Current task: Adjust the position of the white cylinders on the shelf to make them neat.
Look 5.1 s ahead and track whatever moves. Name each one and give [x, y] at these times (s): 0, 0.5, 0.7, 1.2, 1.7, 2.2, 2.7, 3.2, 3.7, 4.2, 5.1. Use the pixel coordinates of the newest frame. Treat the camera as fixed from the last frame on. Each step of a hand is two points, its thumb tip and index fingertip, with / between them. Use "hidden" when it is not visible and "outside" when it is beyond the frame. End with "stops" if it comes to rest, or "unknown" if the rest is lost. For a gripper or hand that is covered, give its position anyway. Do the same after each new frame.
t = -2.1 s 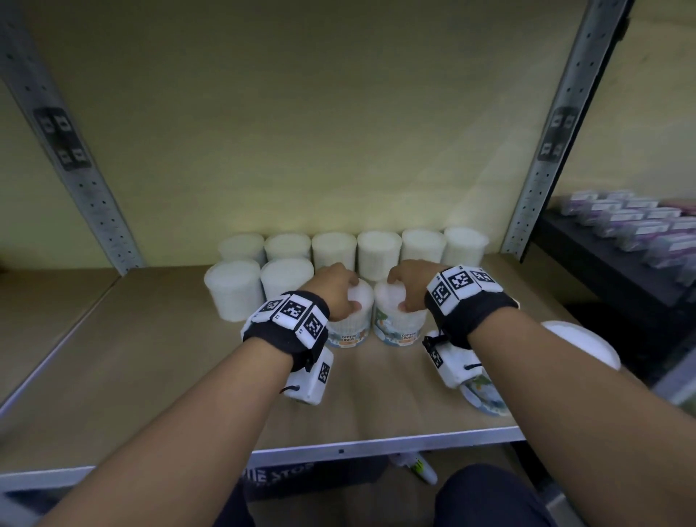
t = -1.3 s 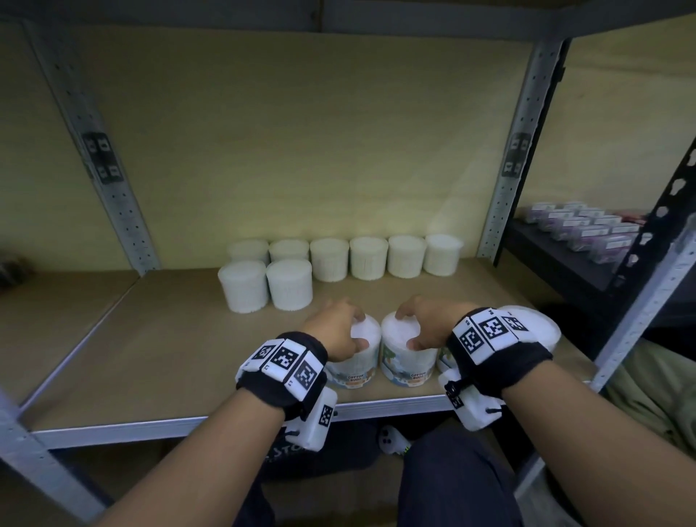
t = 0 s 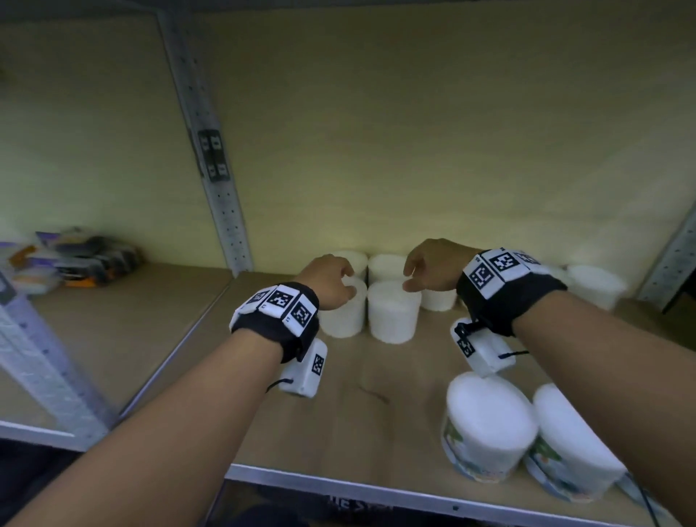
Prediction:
left hand: [355, 289]/[349, 271] [356, 294]/[348, 277] [357, 294]/[348, 277] [356, 294]/[348, 276] [356, 294]/[348, 276] [356, 294]/[348, 277] [355, 295]/[348, 278] [355, 294]/[349, 277] [355, 294]/[349, 277] [331, 297]/[359, 288] [334, 296]/[356, 278]
right hand: [401, 287]/[406, 277] [377, 302]/[391, 283] [376, 301]/[390, 279] [387, 304]/[381, 280] [376, 299]/[396, 280] [401, 305]/[381, 279] [378, 303]/[391, 279] [380, 297]/[389, 276] [378, 306]/[393, 282] [373, 300]/[392, 279] [379, 305]/[398, 286]

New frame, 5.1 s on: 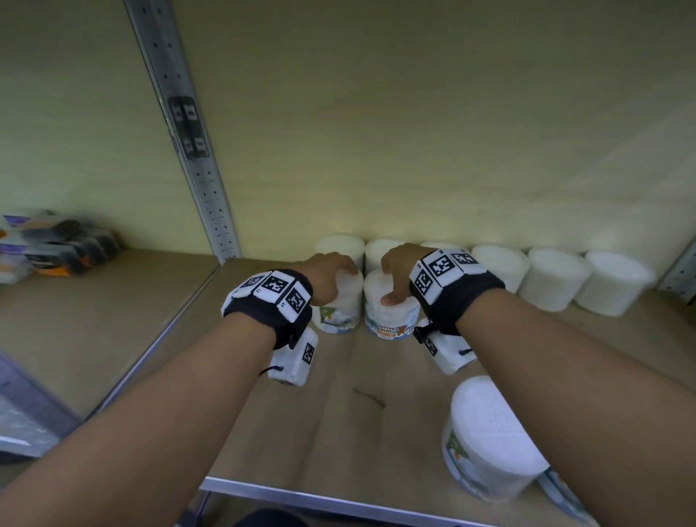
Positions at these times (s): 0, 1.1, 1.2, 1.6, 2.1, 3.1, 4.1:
white cylindrical tub with label: [337, 303] [338, 303] [338, 302] [337, 304] [332, 312] [305, 434] [333, 436]
white cylindrical tub with label: [391, 306] [392, 306] [392, 305] [391, 307] [387, 318] [390, 440] [403, 442]
left hand: [326, 287]/[352, 267] [346, 279]/[335, 260] [354, 284]/[335, 264] [347, 289]/[347, 264] [342, 299]/[343, 272] [326, 412]/[331, 367] [398, 358]/[394, 315]
right hand: [377, 297]/[398, 276] [373, 301]/[395, 275] [372, 299]/[395, 277] [370, 293]/[394, 274] [383, 308]/[383, 276] [384, 445]/[382, 383] [455, 371]/[456, 332]

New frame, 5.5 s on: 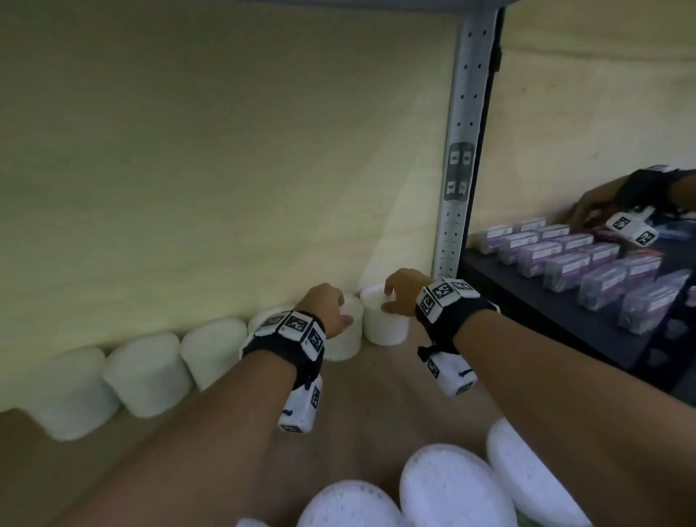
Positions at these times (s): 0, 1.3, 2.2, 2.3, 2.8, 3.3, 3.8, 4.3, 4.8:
left hand: [352, 314]/[338, 297] [351, 317]/[338, 300] [349, 317]/[338, 300] [349, 317]/[338, 300] [350, 318]/[338, 300] [349, 317]/[340, 300] [321, 314]/[346, 305] [354, 314]/[336, 300] [340, 306]/[342, 291]
right hand: [379, 300]/[391, 290] [398, 305]/[381, 292] [390, 293]/[383, 285] [375, 297]/[391, 287] [389, 311]/[383, 291] [398, 304]/[379, 292] stops

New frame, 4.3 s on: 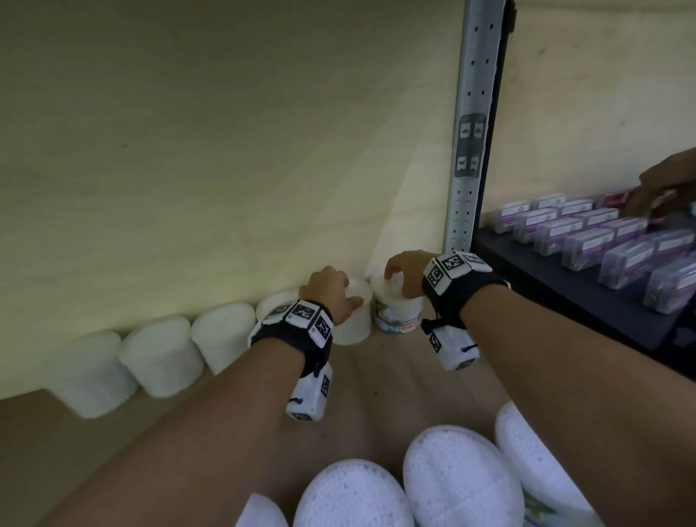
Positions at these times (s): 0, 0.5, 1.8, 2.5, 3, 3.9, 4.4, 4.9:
white cylindrical tub with label: [351, 314] [352, 314] [351, 315] [365, 345] [399, 395] [404, 412] stops
white cylindrical tub with label: [397, 305] [396, 304] [396, 306] [422, 332] [471, 379] [470, 376] hidden hidden
white cylindrical tub with label: [274, 304] [274, 304] [274, 304] [274, 304] [274, 304] [274, 304] [274, 304] [279, 329]
left hand: [362, 296]/[343, 283] [346, 289]/[349, 274] [355, 296]/[347, 276] [380, 335]/[367, 310] [413, 389]/[404, 350] [336, 346]/[330, 337] [226, 324]/[222, 302] [234, 326]/[227, 309]
right hand: [404, 286]/[387, 276] [404, 285]/[387, 274] [405, 285]/[388, 273] [429, 321]/[416, 297] [467, 360]/[462, 340] [405, 319]/[402, 311] [287, 303]/[295, 292] [270, 318]/[284, 293]

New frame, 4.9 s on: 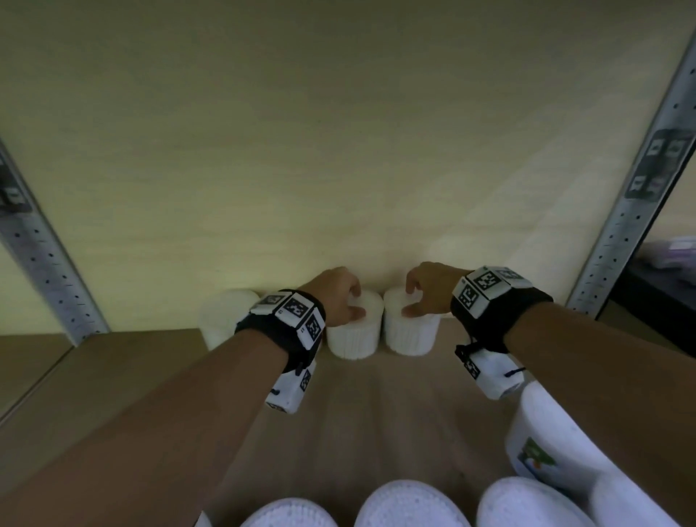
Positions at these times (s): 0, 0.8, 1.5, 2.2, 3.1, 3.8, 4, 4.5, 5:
left hand: [365, 310]/[355, 291] [366, 311]/[355, 292] [365, 309]/[356, 291] [365, 309]/[356, 292] [364, 308]/[357, 291] [344, 310]/[367, 295] [345, 304]/[370, 292] [372, 308]/[362, 287] [360, 295]/[366, 285]
right hand: [398, 309]/[408, 287] [401, 295]/[417, 285] [421, 311]/[403, 289] [399, 314]/[410, 284] [398, 311]/[410, 288] [401, 314]/[400, 283] [401, 312]/[401, 279] [404, 300]/[407, 273] [405, 305]/[402, 277]

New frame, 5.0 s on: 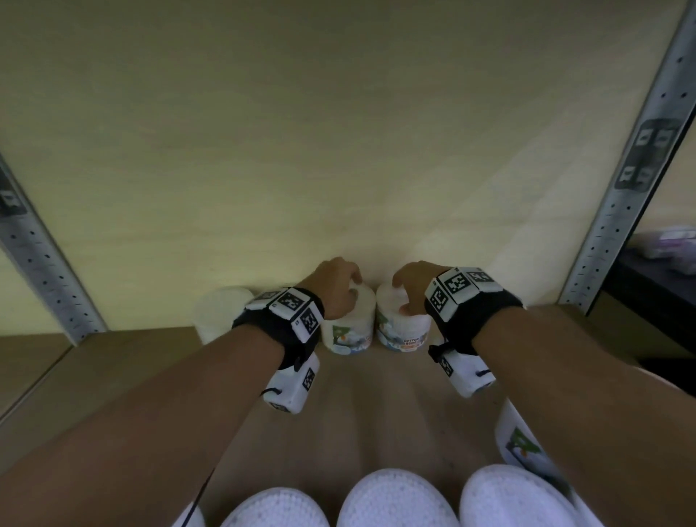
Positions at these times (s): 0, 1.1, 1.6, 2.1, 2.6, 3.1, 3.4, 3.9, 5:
white cylindrical tub with label: [348, 323] [350, 324] [349, 324] [364, 376] [381, 421] [385, 433] [376, 429] stops
white cylindrical tub with label: [402, 319] [402, 319] [403, 321] [427, 371] [452, 413] [464, 425] [461, 441] stops
left hand: [351, 290]/[358, 280] [364, 302]/[348, 286] [362, 306]/[352, 284] [382, 361]/[367, 332] [397, 423]/[377, 389] [400, 440]/[386, 417] [383, 402]/[364, 370] [233, 318]/[229, 293] [234, 309]/[232, 290]
right hand: [397, 299]/[395, 272] [400, 302]/[393, 273] [401, 306]/[404, 286] [408, 357]/[435, 344] [431, 423]/[439, 362] [456, 450]/[452, 385] [437, 403]/[444, 374] [320, 310]/[326, 297] [270, 314]/[294, 291]

